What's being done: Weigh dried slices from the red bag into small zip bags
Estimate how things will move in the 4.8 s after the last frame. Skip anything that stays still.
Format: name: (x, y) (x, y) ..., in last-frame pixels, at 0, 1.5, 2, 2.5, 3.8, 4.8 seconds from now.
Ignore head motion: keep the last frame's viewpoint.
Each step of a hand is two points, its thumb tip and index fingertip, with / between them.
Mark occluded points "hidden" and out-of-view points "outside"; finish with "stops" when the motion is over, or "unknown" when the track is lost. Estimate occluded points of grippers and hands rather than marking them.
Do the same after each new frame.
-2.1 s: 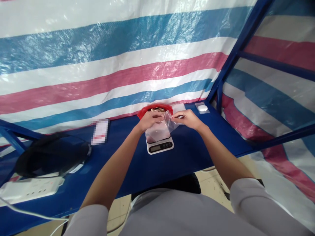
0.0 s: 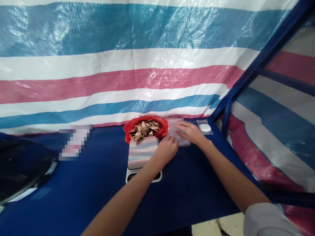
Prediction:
left hand: (177, 145)/(176, 146) (121, 148)/(123, 141) (123, 153)/(123, 142) (124, 154)/(123, 142) (125, 154)/(123, 143) (126, 149)/(124, 139)
right hand: (177, 130)/(174, 127) (169, 146)/(168, 139) (168, 149)/(167, 139) (168, 149)/(167, 139) (168, 149)/(167, 138) (171, 137)/(170, 135)

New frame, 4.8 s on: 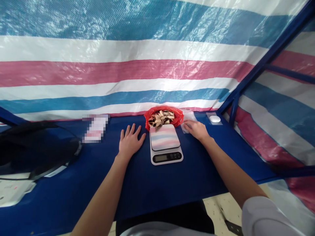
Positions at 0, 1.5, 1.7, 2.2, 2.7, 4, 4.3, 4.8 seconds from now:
small clear zip bag: (188, 122) (169, 126) (167, 124) (159, 132) (153, 127) (147, 132) (149, 131) (151, 126)
left hand: (144, 134)/(140, 126) (163, 117)/(160, 120) (160, 117)/(157, 117) (156, 125)/(156, 124) (155, 125)/(153, 117) (157, 115)/(155, 123) (157, 116)/(155, 123) (153, 118)/(150, 121)
right hand: (184, 125)/(183, 124) (181, 118)/(178, 118) (182, 114)/(174, 114) (162, 117)/(159, 115) (160, 116)/(159, 114) (158, 121)/(156, 124) (158, 120)/(156, 123) (163, 117)/(163, 121)

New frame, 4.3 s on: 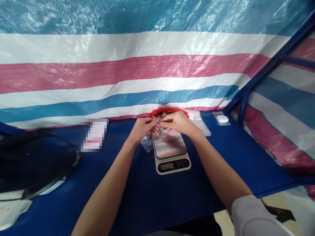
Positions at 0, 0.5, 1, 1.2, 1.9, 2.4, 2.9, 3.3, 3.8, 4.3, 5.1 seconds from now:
small clear zip bag: (153, 137) (155, 131) (159, 125) (158, 123) (156, 125) (152, 124) (145, 128) (145, 128) (146, 128) (149, 129) (155, 126)
bunch of dried slices: hidden hidden hidden hidden hidden hidden hidden hidden (166, 121) (169, 114) (163, 119)
left hand: (161, 120)/(158, 128) (156, 122)/(153, 125) (170, 135)/(160, 109) (166, 128)/(160, 112) (165, 132)/(161, 114) (162, 125)/(157, 113) (156, 125)/(151, 115) (158, 127)/(154, 115) (158, 126)/(155, 114) (161, 129)/(157, 115) (166, 134)/(161, 114)
right hand: (162, 124)/(160, 127) (167, 121)/(168, 125) (163, 120)/(162, 124) (163, 119)/(162, 122) (160, 124)/(160, 127) (165, 118)/(162, 118) (164, 131)/(157, 129) (163, 125)/(158, 123) (164, 121)/(160, 117) (168, 116)/(166, 112) (163, 122)/(161, 120)

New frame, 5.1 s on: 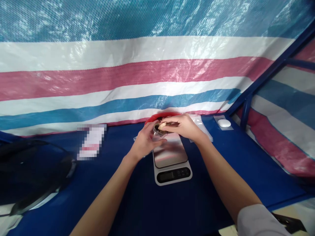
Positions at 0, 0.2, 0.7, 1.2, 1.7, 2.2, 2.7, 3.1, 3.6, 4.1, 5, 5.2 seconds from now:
bunch of dried slices: hidden hidden hidden hidden hidden hidden hidden hidden (167, 125) (163, 122) (158, 130) (158, 129)
left hand: (166, 141)/(161, 120) (164, 138)/(162, 122) (165, 137)/(162, 121) (164, 135)/(160, 121) (166, 139)/(162, 123) (159, 132)/(154, 121) (162, 134)/(160, 124) (162, 134)/(160, 124) (162, 134)/(159, 123) (162, 134)/(162, 124) (164, 136)/(161, 122) (165, 137)/(162, 122)
right hand: (162, 129)/(160, 127) (163, 130)/(159, 129) (160, 132)/(157, 132) (163, 128)/(158, 125) (163, 129)/(161, 130) (171, 123)/(168, 122) (168, 124)/(166, 120) (168, 124)/(165, 121) (166, 124)/(162, 122) (167, 123)/(165, 117) (162, 130)/(157, 130) (161, 130)/(155, 132)

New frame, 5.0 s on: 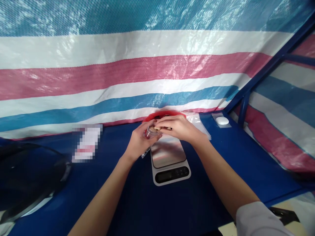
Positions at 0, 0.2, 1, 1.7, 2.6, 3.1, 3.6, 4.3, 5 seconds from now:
small clear zip bag: (151, 136) (151, 137) (151, 134) (147, 134) (148, 134) (147, 134) (143, 136) (135, 135) (134, 135)
left hand: (162, 136)/(158, 121) (162, 136)/(159, 121) (162, 135)/(158, 122) (158, 131)/(154, 124) (158, 132)/(152, 121) (158, 131)/(153, 122) (151, 128)/(147, 119) (142, 127)/(139, 118) (142, 127)/(140, 120)
right hand: (159, 129)/(154, 130) (158, 130)/(152, 132) (160, 127)/(158, 129) (171, 122)/(168, 122) (170, 123)/(165, 120) (169, 122)/(165, 119) (163, 125)/(160, 126) (151, 130)/(152, 130) (153, 128)/(151, 129)

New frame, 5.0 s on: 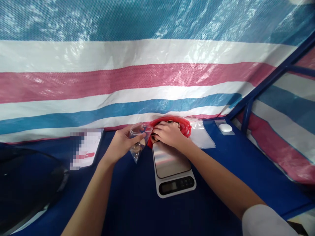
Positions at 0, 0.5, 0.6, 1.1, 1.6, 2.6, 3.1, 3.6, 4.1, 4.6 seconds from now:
small clear zip bag: (138, 142) (138, 142) (138, 142) (138, 142) (140, 142) (151, 143) (151, 142) (150, 147) (145, 149) (160, 149)
left hand: (148, 134)/(144, 126) (147, 134)/(144, 127) (147, 133)/(144, 127) (147, 133)/(143, 126) (149, 135)/(147, 126) (165, 142)/(163, 129) (162, 141)/(160, 125) (151, 132)/(154, 126) (144, 131)/(145, 134) (159, 144)/(158, 139)
right hand: (157, 134)/(154, 134) (157, 138)/(155, 142) (158, 138)/(155, 143) (155, 138)/(154, 140) (162, 131)/(158, 132) (160, 134)/(154, 140) unknown

